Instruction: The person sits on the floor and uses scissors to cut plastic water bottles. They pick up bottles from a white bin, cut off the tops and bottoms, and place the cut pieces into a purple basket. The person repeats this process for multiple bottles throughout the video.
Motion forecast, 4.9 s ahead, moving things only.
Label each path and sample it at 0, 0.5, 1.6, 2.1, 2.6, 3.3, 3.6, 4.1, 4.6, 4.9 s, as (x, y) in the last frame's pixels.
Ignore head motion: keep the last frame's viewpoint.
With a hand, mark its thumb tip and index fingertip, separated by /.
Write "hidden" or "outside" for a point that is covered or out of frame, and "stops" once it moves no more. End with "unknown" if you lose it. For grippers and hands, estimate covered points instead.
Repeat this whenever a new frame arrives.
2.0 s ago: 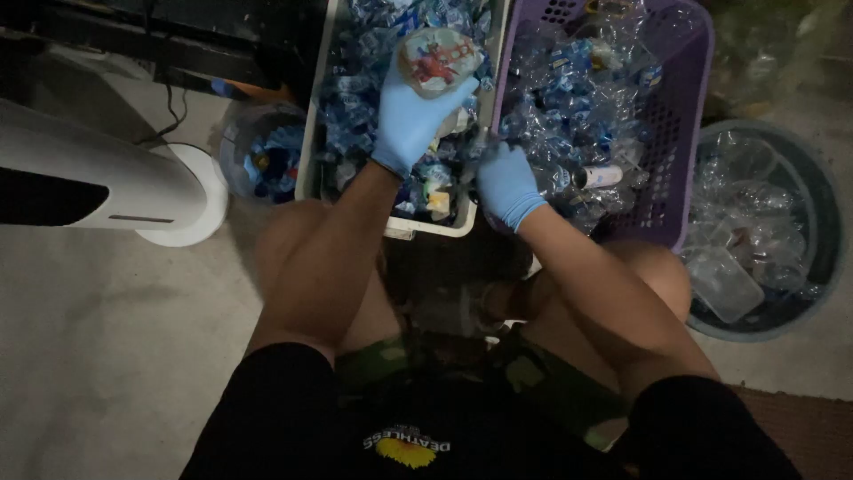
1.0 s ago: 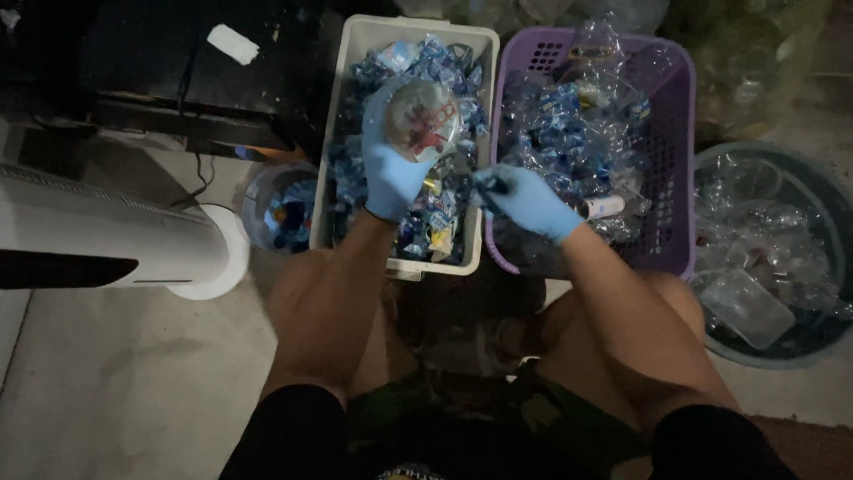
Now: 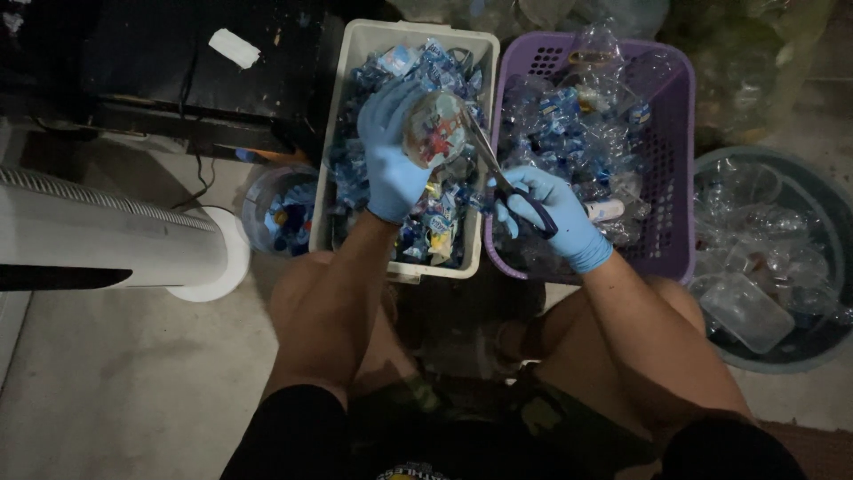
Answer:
clear plastic cup: (432, 129) (448, 143) (450, 135) (445, 132) (433, 119) (476, 181) (467, 175) (425, 143) (426, 148) (422, 150)
dark-handled scissors: (500, 179) (506, 176) (487, 202) (481, 207) (504, 197) (533, 157) (543, 149) (498, 197) stops
red-printed film lid: (437, 129) (455, 144) (458, 135) (450, 130) (435, 118) (478, 183) (468, 174) (425, 143) (427, 148) (423, 150)
left hand: (445, 119)/(425, 91) (460, 138)/(444, 101) (428, 129)/(440, 101) (456, 143)/(432, 90) (400, 111)/(422, 88) (505, 221)/(491, 162) (497, 215)/(488, 170) (475, 211)/(461, 157) (470, 211)/(452, 149) (467, 215)/(448, 146)
right hand: (508, 199)/(494, 187) (511, 186)/(498, 180) (497, 228)/(484, 205) (477, 225)/(478, 198) (492, 213)/(486, 184) (515, 171)/(519, 142) (522, 164)/(527, 137) (496, 211)/(486, 204) (493, 213)/(483, 213) (495, 216)/(486, 217)

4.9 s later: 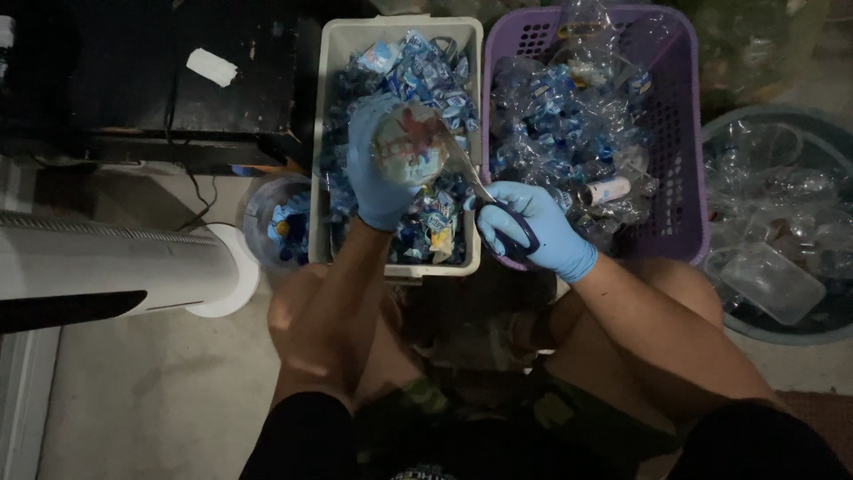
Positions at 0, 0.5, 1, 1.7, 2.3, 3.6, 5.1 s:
clear plastic cup: (409, 145) (395, 138) (413, 139) (478, 175) (478, 181) (475, 178) (484, 170)
dark-handled scissors: (481, 193) (509, 165) (478, 190) hidden hidden hidden hidden
red-printed film lid: (411, 145) (396, 137) (413, 138) (473, 176) (468, 185) (456, 180) (469, 180)
left hand: (463, 207)/(435, 139) (449, 210)/(419, 130) (457, 217)/(426, 123) (489, 184)/(481, 153) (485, 178)/(483, 172) (472, 162)/(475, 163) (490, 164)/(489, 161)
right hand: (483, 209)/(474, 211) (501, 189)/(495, 174) (478, 207)/(476, 205) (468, 197)/(474, 132) (477, 198)/(472, 147) (472, 204)/(474, 146) (461, 197)/(475, 147)

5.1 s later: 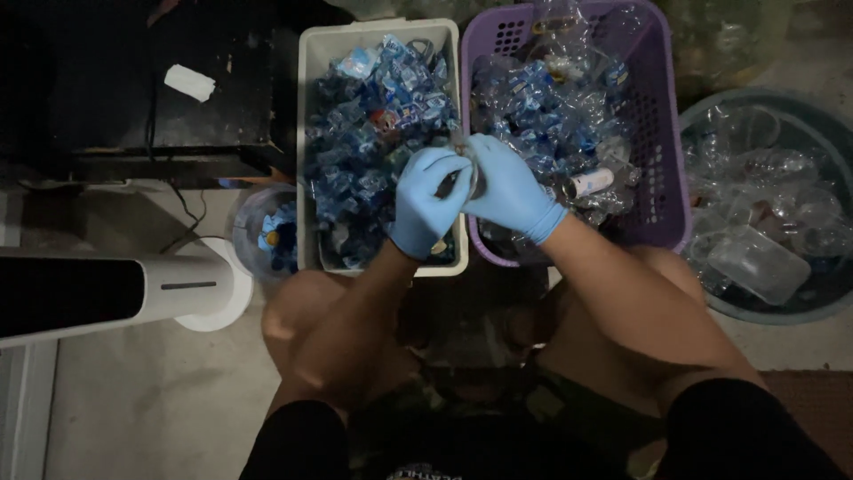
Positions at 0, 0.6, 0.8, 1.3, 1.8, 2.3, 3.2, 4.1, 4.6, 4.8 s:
clear plastic cup: (465, 171) (462, 160) (462, 161) (477, 173) (470, 169) (470, 168) (468, 174) (477, 186) (472, 180) (474, 175)
red-printed film lid: (450, 181) (445, 171) (448, 171) (472, 176) (450, 176) (453, 173) (440, 176) (456, 188) (446, 180) (451, 177)
right hand: (445, 199)/(454, 149) (461, 176)/(459, 133) (460, 177)/(455, 131) (453, 218)/(450, 155) (450, 206)/(454, 143) (443, 207)/(450, 143) (459, 208)/(456, 149) (458, 228)/(465, 174) (455, 213)/(459, 157) (458, 211)/(458, 147)

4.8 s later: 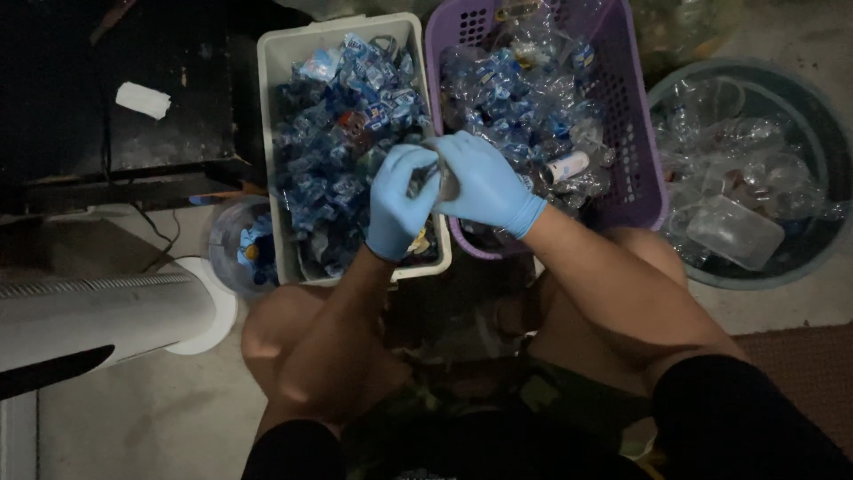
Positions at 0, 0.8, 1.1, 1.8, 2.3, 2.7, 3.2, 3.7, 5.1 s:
clear plastic cup: (444, 175) (435, 178) (434, 179) (431, 181) (433, 190) (445, 193) (443, 165) (444, 159) (668, 56)
red-printed film lid: (421, 179) (406, 180) (409, 180) (409, 179) (408, 183) (420, 191) (352, 143) (362, 136) hidden
left hand: (429, 172)/(437, 159) (423, 161)/(422, 159) (428, 163)/(425, 154) (424, 159)/(417, 148) (425, 164)/(425, 162) (439, 176)/(440, 172) (367, 136)/(360, 131) (378, 139)/(359, 121) (484, 226)/(451, 183)
right hand: (433, 211)/(426, 147) (424, 206)/(419, 147) (418, 201)/(421, 154) (422, 199)/(421, 150) (418, 227)/(411, 154) (431, 230)/(428, 177) (431, 199)/(426, 136) (432, 190)/(431, 131) (630, 97)/(680, 71)

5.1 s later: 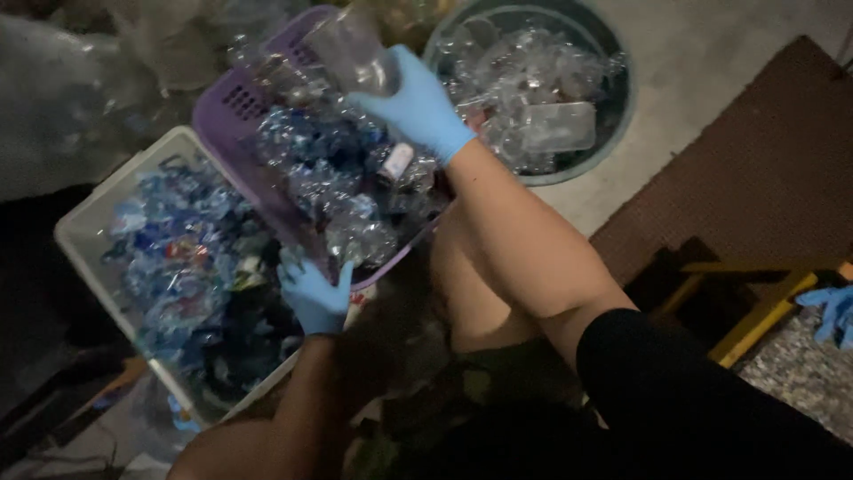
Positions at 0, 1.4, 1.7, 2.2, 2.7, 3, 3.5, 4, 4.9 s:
crushed water bottle with blue label: hidden hidden hidden (327, 187) (323, 184) (334, 175) (286, 152) (206, 272) (193, 282)
round green basin of clear plastic: (526, 83) (529, 96) (530, 90) (547, 78) stops
purple basket of bottles: (327, 149) (343, 128) (339, 142) (332, 155) (334, 148) (339, 135) (353, 143) (343, 159) (343, 159)
left hand: (348, 261)/(294, 245) (326, 253)/(291, 248) (333, 255)/(287, 246) (330, 259)/(302, 226) (331, 255)/(308, 223) (335, 250)/(313, 221) (343, 243)/(316, 225) (132, 271)/(185, 238) (162, 243)/(167, 239)
right hand: (348, 101)/(380, 55) (585, 119)/(624, 98) (580, 112)/(626, 89) (392, 174)/(382, 145) (330, 184)/(360, 158) (342, 170)/(356, 152) (290, 170)/(294, 109) (256, 301)/(210, 230) (252, 322)/(233, 281)

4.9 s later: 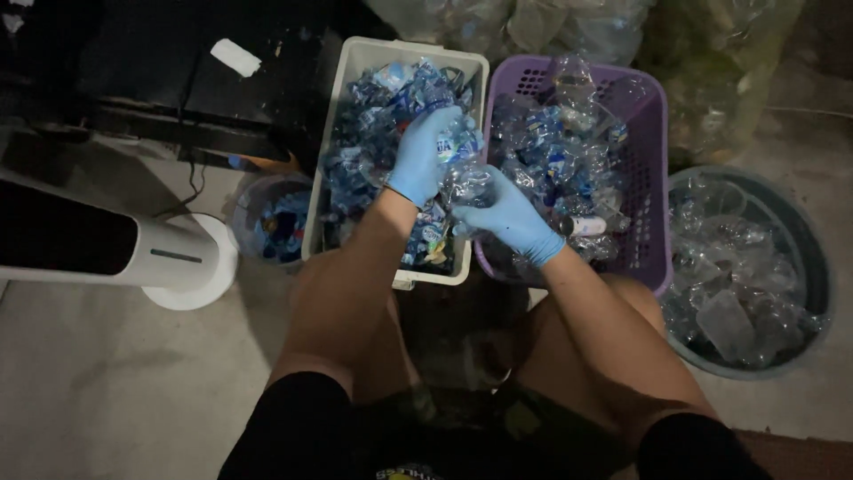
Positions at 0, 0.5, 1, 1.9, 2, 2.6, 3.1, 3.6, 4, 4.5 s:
dark-handled scissors: hidden hidden hidden hidden hidden hidden hidden (511, 215) (482, 190) (497, 186)
crushed water bottle with blue label: (458, 153) (457, 166) (459, 175) (411, 171) (411, 172) (421, 168) (427, 156) (428, 154) (441, 156) (437, 150)
left hand: (458, 110)/(453, 110) (458, 125)/(453, 129) (468, 136)/(465, 141) (419, 122)/(404, 103) (420, 122)/(405, 101) (443, 122)/(427, 111) (451, 126)/(434, 100) (444, 125)/(431, 89) (422, 116)/(422, 104) (417, 114)/(421, 110)
right hand: (454, 215)/(467, 177) (443, 227)/(458, 199) (446, 239)/(461, 210) (463, 221)/(458, 204) (457, 238)/(449, 215) (458, 206)/(464, 211) (461, 217)/(464, 213) (509, 234)/(513, 208) (454, 217)/(474, 188) (486, 199)/(484, 186)

